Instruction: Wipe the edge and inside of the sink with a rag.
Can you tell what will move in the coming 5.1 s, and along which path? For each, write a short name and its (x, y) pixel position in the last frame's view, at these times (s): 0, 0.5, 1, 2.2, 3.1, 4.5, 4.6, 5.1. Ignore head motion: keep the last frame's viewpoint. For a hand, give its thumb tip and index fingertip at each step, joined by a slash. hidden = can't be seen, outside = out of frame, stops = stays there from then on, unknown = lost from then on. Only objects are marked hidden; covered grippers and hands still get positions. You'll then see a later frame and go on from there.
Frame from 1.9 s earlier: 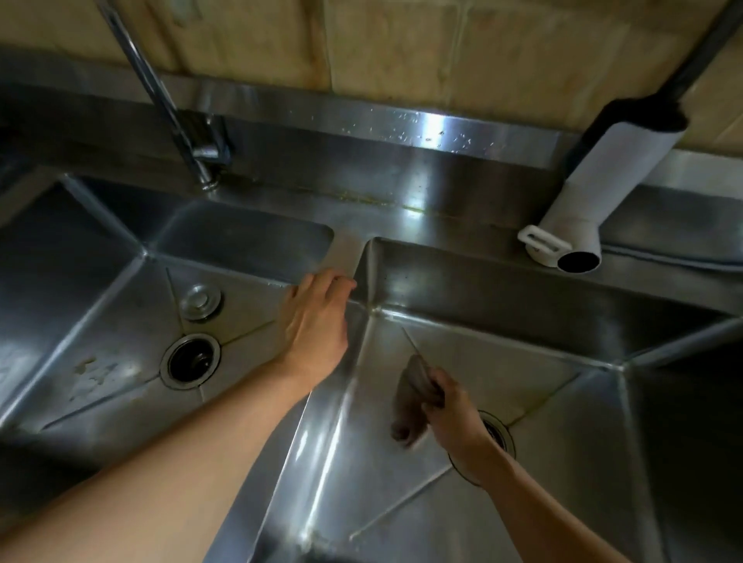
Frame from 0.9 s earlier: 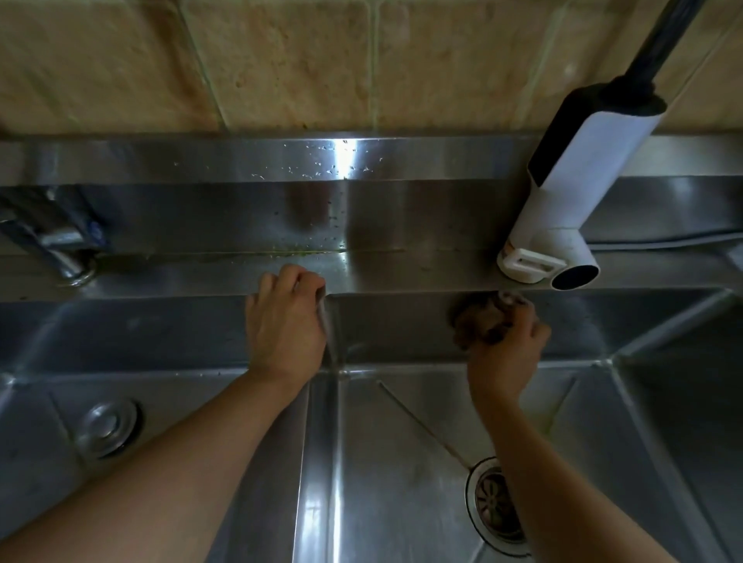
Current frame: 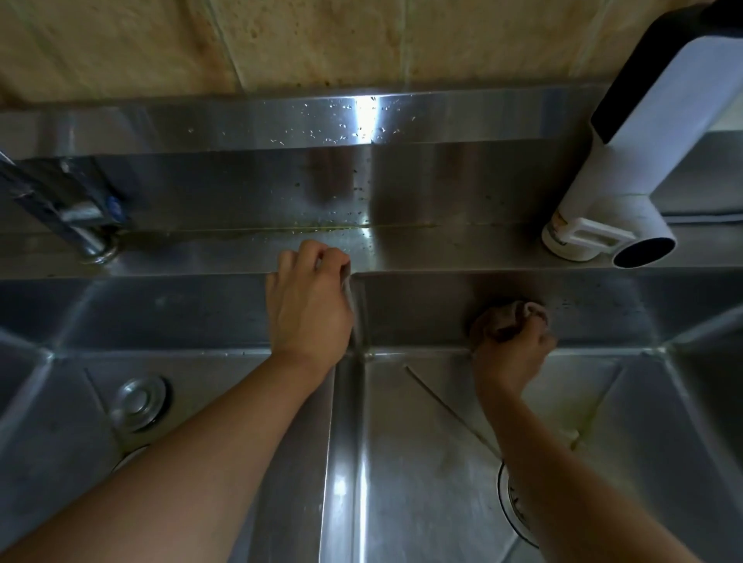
grey-brown rag: (507, 322) (392, 332) (500, 343) (515, 354) (511, 357) (591, 306) (678, 311) (548, 321)
left hand: (337, 275)/(341, 262) (336, 277)/(340, 262) (341, 274)/(342, 260) (343, 274)/(342, 264) (406, 291)/(434, 250) (485, 305)/(511, 277) (490, 303)/(514, 275) (495, 303)/(518, 273)
right hand: (496, 333)/(521, 314) (400, 342)/(398, 328) (493, 353)/(507, 344) (505, 362)/(514, 344) (512, 367)/(520, 343) (606, 313)/(596, 306) (708, 310)/(705, 306) (555, 323)/(552, 310)

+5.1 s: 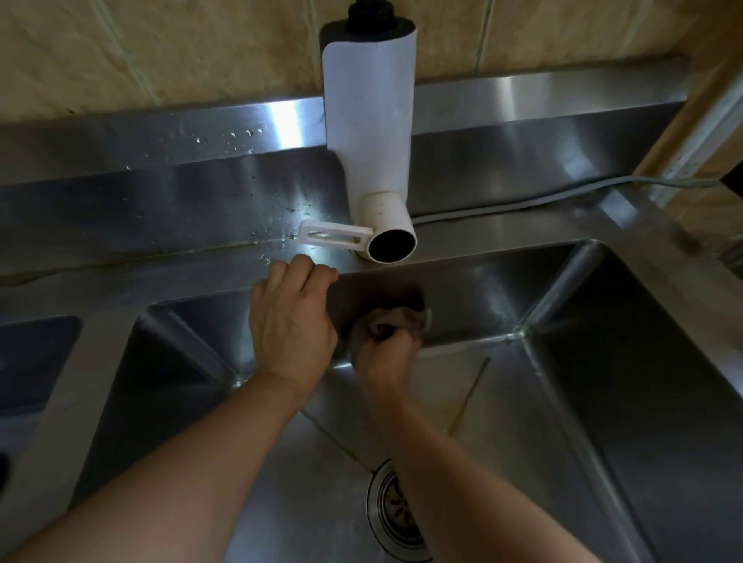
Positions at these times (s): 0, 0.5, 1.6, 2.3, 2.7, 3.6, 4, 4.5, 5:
grey-brown rag: (391, 324) (521, 323) (484, 342) (360, 378) (440, 388) (378, 424) (363, 499) (456, 509) (510, 383)
left hand: (307, 315)/(326, 281) (303, 319)/(321, 281) (307, 311)/(324, 281) (305, 323)/(324, 279) (305, 321)/(325, 279) (235, 355)/(247, 280) (239, 358)/(244, 278) (240, 375)/(247, 287) (242, 360)/(244, 285)
right hand: (401, 325)/(391, 313) (521, 328)/(532, 324) (474, 358)/(479, 340) (368, 391)/(355, 382) (448, 414)/(435, 381) (376, 444)/(365, 420) (381, 496)/(367, 493) (438, 521)/(464, 501) (505, 385)/(514, 358)

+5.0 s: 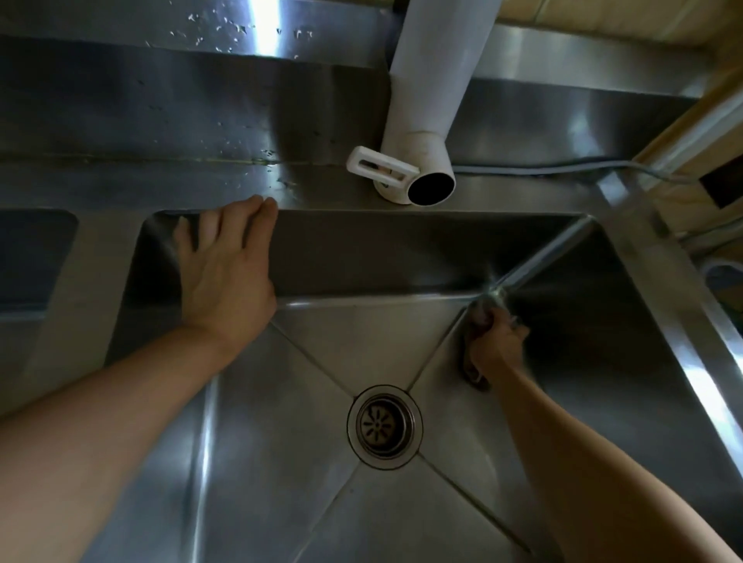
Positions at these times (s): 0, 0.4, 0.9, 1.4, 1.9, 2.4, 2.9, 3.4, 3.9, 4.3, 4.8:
grey-brown rag: (482, 331) (375, 310) (301, 384) (213, 519) (316, 458) (287, 324) (284, 174) (316, 158) (145, 156) outside outside
left hand: (251, 280)/(260, 205) (252, 283)/(264, 205) (244, 287)/(254, 199) (129, 379)/(124, 303) (135, 373)/(127, 294) (91, 329)/(97, 263) (98, 281)/(100, 211) (3, 237)/outside outside outside outside
right hand: (479, 332)/(488, 310) (370, 324)/(365, 309) (309, 401)/(289, 396) (239, 542)/(217, 530) (331, 484)/(314, 452) (314, 313)/(294, 304) (295, 176)/(306, 146) (293, 171)/(321, 150) (111, 185)/(132, 154) outside outside

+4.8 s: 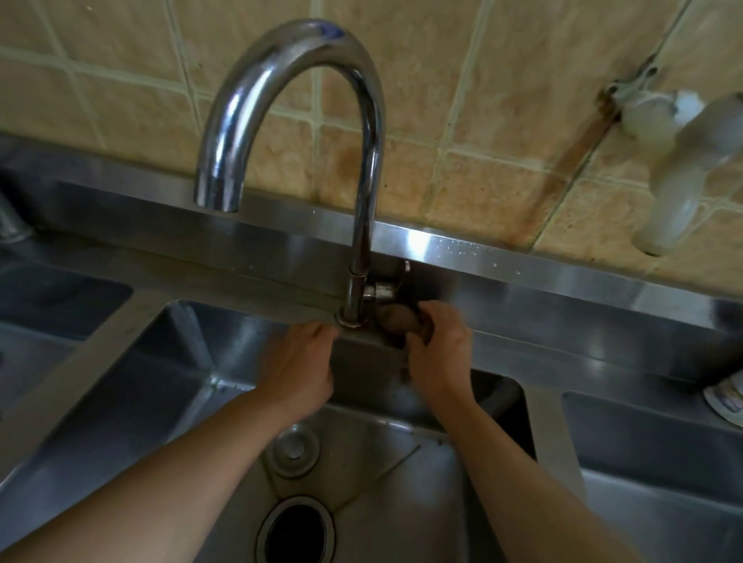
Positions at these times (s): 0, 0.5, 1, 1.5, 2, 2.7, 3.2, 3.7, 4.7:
grey-brown rag: (401, 324) (383, 347) (412, 319) (569, 358) (615, 384) (591, 292) (724, 344) (510, 307) (442, 275)
left hand: (332, 365)/(341, 333) (320, 353)/(332, 323) (349, 359)/(366, 326) (433, 378)/(450, 338) (434, 376)/(450, 344) (435, 377)/(455, 341) (437, 378)/(455, 337) (400, 374)/(427, 341) (303, 358)/(324, 327)
right hand: (415, 330)/(415, 304) (378, 366)/(360, 332) (387, 341)/(390, 309) (565, 366)/(557, 349) (624, 393)/(624, 377) (567, 315)/(608, 273) (687, 350)/outside (476, 317)/(536, 302) (443, 290)/(449, 264)

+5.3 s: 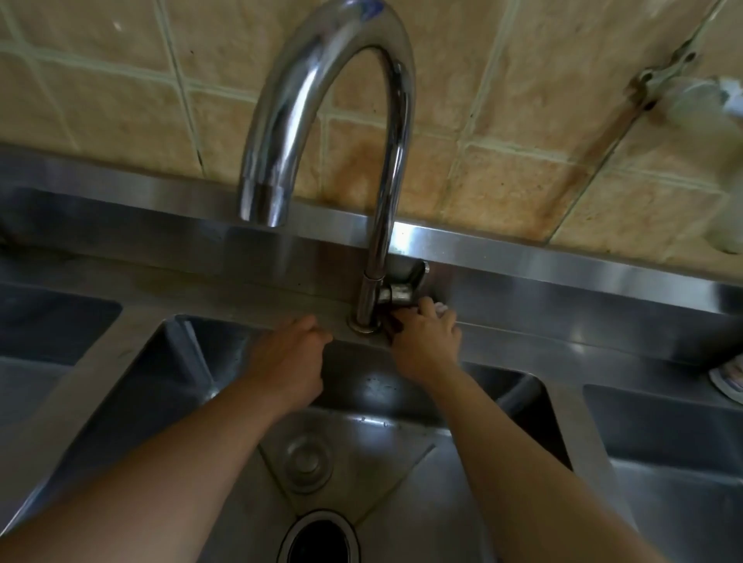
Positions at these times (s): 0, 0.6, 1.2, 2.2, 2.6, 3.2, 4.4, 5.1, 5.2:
grey-brown rag: (416, 316) (358, 361) (303, 305) (173, 279) (282, 301) (143, 280) (47, 254) (71, 259) (99, 264)
left hand: (315, 369)/(337, 332) (257, 393)/(288, 328) (89, 398)/(135, 329) (43, 324)/(99, 281) (46, 332)/(96, 281) outside/(39, 274) outside outside outside
right hand: (398, 329)/(393, 308) (364, 381)/(352, 355) (313, 317)/(313, 294) (155, 296)/(171, 272) (271, 313)/(292, 293) (140, 286)/(152, 270) (31, 265)/(44, 238) (70, 260)/(92, 248) (85, 279)/(111, 258)

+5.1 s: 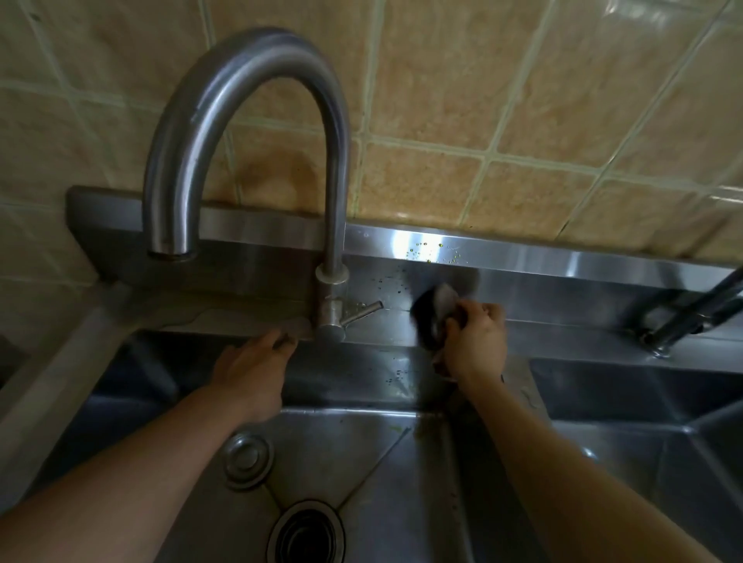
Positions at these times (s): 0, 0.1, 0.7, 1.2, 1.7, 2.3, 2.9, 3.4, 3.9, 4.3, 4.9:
grey-brown rag: (442, 318) (443, 318) (320, 394) (267, 292) (194, 301) (125, 292) (100, 394) (153, 293) (274, 305) (250, 301) (15, 440)
left hand: (282, 398)/(300, 329) (282, 395)/(301, 328) (260, 398)/(273, 324) (102, 378)/(129, 321) (69, 376)/(112, 326) (57, 373)/(73, 332) (16, 403)/(35, 364) (67, 372)/(96, 332) (72, 381)/(98, 343) (18, 408)/(63, 358) outside
right hand: (456, 320)/(455, 306) (445, 333)/(443, 311) (330, 387)/(318, 370) (272, 293)/(286, 282) (204, 311)/(201, 291) (135, 286)/(142, 269) (117, 382)/(102, 376) (148, 329)/(138, 290) (251, 318)/(279, 310) (243, 329)/(250, 307) (19, 481)/(12, 436)

